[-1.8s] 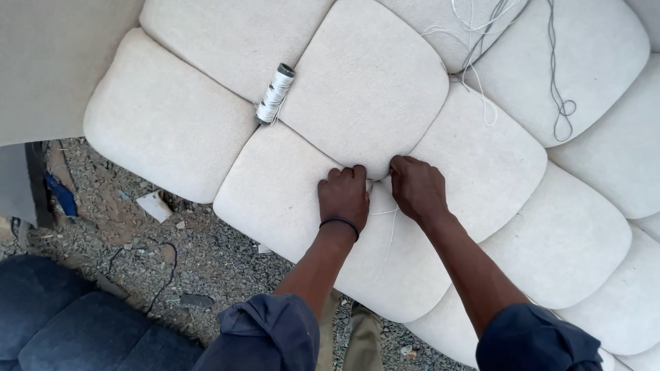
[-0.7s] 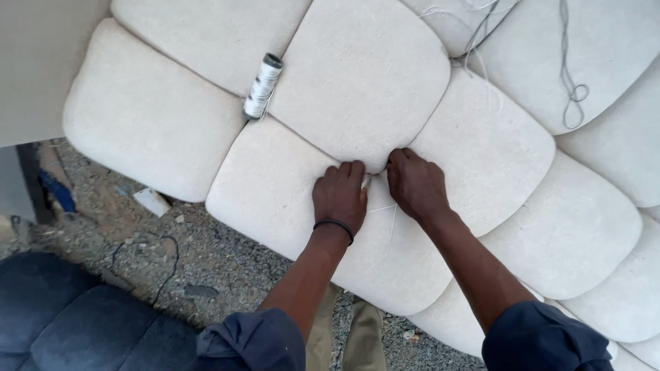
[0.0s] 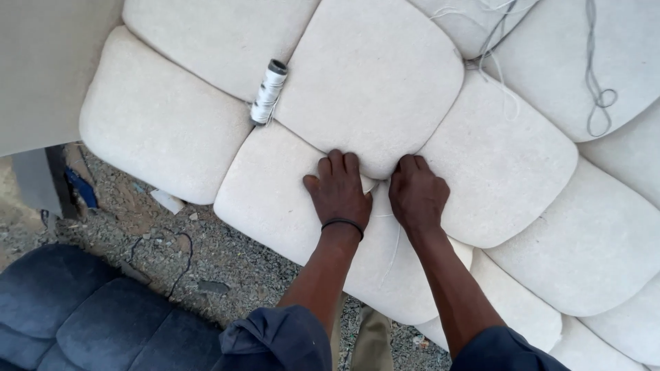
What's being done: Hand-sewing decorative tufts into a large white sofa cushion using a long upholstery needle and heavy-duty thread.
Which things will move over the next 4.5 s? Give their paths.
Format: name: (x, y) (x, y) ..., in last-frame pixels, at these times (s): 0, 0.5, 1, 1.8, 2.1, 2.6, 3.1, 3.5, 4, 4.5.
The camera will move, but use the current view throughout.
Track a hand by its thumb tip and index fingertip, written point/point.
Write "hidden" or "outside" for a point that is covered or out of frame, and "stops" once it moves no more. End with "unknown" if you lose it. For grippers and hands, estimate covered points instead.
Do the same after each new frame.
white sewing thread: (396, 229) (400, 219) (402, 217) (398, 217) (401, 214) (400, 217) (400, 213) (401, 222) (377, 199) (385, 205)
left hand: (366, 192)/(351, 167) (367, 191)/(352, 167) (367, 193)/(353, 168) (368, 195)/(353, 170) (366, 193)/(354, 170) (368, 194)/(354, 169) (366, 190)/(354, 166) (372, 202)/(359, 180) (356, 196)/(350, 201) (349, 215)/(354, 203)

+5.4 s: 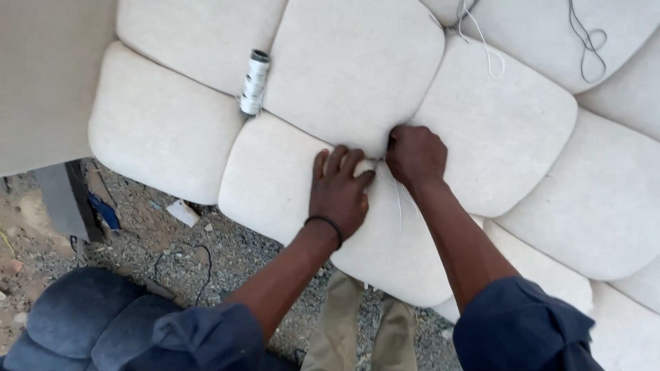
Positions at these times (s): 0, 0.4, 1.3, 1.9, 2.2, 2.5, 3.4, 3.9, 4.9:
white sewing thread: (397, 194) (399, 211) (388, 161) (408, 186) (497, 245) (446, 244) (396, 225) (402, 225) (404, 196)
curved metal upholstery needle: hidden hidden hidden (435, 232) hidden hidden hidden (417, 181) (382, 165)
left hand: (361, 196)/(368, 179) (365, 179)/(370, 175) (365, 176)/(365, 178) (414, 236)/(415, 228) (398, 214)/(372, 227) (382, 215)/(366, 238) (383, 190)/(378, 179) (365, 186)/(374, 184) (402, 204)/(409, 205)
right hand: (397, 147)/(396, 154) (399, 151)/(395, 160) (373, 189)/(371, 184) (457, 213)/(449, 215) outside (559, 235)/(561, 225) (393, 230)/(390, 232) (423, 188)/(426, 173) (388, 160)/(397, 159)

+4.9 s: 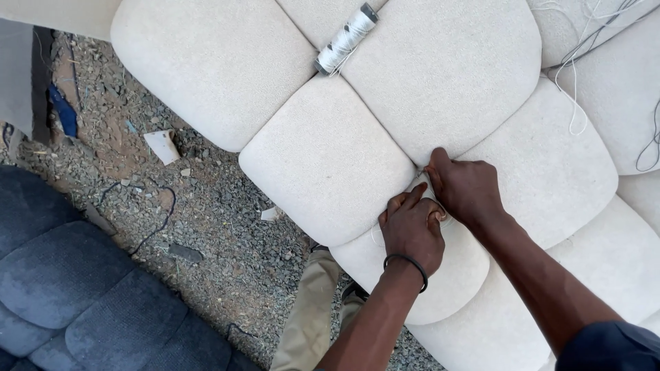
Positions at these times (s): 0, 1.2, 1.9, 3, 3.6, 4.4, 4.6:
white sewing thread: (437, 209) (431, 206) (435, 217) (442, 220) (450, 217) (441, 223) (442, 223)
left hand: (435, 216)/(441, 220) (432, 214)/(436, 222) (432, 219)/(436, 221) (444, 228)/(417, 188) (453, 236)/(417, 189) (449, 244)/(417, 192) (450, 248)/(417, 192)
right hand: (431, 168)/(440, 170) (432, 173)/(438, 174) (433, 173)/(438, 174) (446, 178)/(453, 172) (434, 173)/(445, 174) (432, 178)/(438, 174) (431, 179)/(437, 176)

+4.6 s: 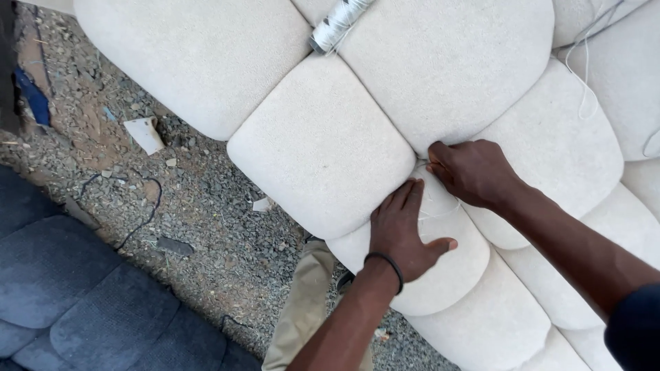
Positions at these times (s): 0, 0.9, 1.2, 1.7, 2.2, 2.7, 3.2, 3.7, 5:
white sewing thread: (445, 213) (441, 211) (441, 213) (418, 207) (410, 207) (412, 212) (408, 205) (412, 217) (598, 290)
left hand: (457, 240)/(421, 182) (456, 245)/(420, 183) (465, 245)/(423, 180) (407, 179)/(405, 164) (399, 169)/(408, 159) (392, 187)/(399, 184) (394, 180)/(401, 177) (397, 182)/(403, 178) (441, 219)/(403, 226)
right hand: (435, 168)/(441, 164) (442, 160)/(445, 158) (436, 163)/(441, 166) (444, 164)/(439, 164) (444, 156)/(437, 158) (443, 158)/(436, 160) (437, 162)/(434, 162) (429, 166)/(422, 165) unknown

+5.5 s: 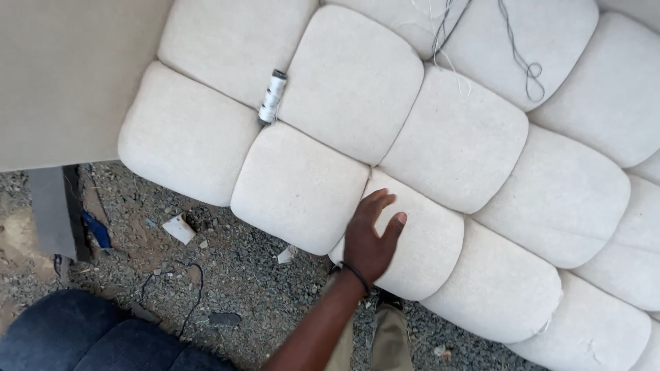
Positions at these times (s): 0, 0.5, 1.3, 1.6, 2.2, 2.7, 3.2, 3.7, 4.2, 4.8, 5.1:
white sewing thread: (499, 248) (496, 276) (367, 215) (365, 214) (382, 199) (395, 233) (407, 247) (399, 243) (398, 241) (397, 238) (393, 243)
curved metal upholstery needle: hidden hidden (363, 176) (367, 163) (400, 178) hidden hidden hidden hidden hidden hidden
left hand: (402, 213)/(393, 204) (368, 178)/(366, 182) (357, 162)/(356, 164) (358, 167)/(356, 169) (349, 153)/(345, 159) (343, 152)/(341, 154) (344, 152)/(342, 155) (350, 148)/(346, 152) (358, 167)/(371, 161) (367, 162)/(374, 161) (364, 161)/(375, 159)

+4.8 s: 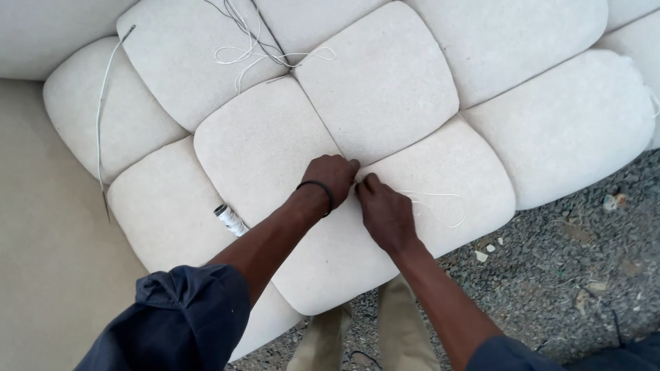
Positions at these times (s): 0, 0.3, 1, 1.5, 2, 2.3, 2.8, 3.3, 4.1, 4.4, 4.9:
white sewing thread: (435, 201) (438, 208) (439, 221) (441, 218) (443, 219) (443, 218) (447, 219) (401, 272) (391, 283) (372, 307) (424, 231)
left hand: (347, 180)/(351, 170) (346, 178)/(352, 166) (344, 167)/(349, 170) (349, 171)/(352, 181) (363, 181)/(352, 185) (360, 181)/(352, 185) (351, 180)/(350, 188) (351, 179)/(352, 189) (351, 184)/(355, 190) (370, 230)/(365, 224) (396, 214)/(402, 202)
right hand: (364, 193)/(366, 198) (382, 233)/(385, 234) (403, 266)/(401, 266) (400, 261)/(399, 264) (398, 258)/(399, 262) (397, 257)/(399, 262) (405, 266)/(405, 271) (413, 306)/(410, 303) (401, 337)/(397, 333) (377, 335)/(371, 333) (425, 221)/(428, 211)

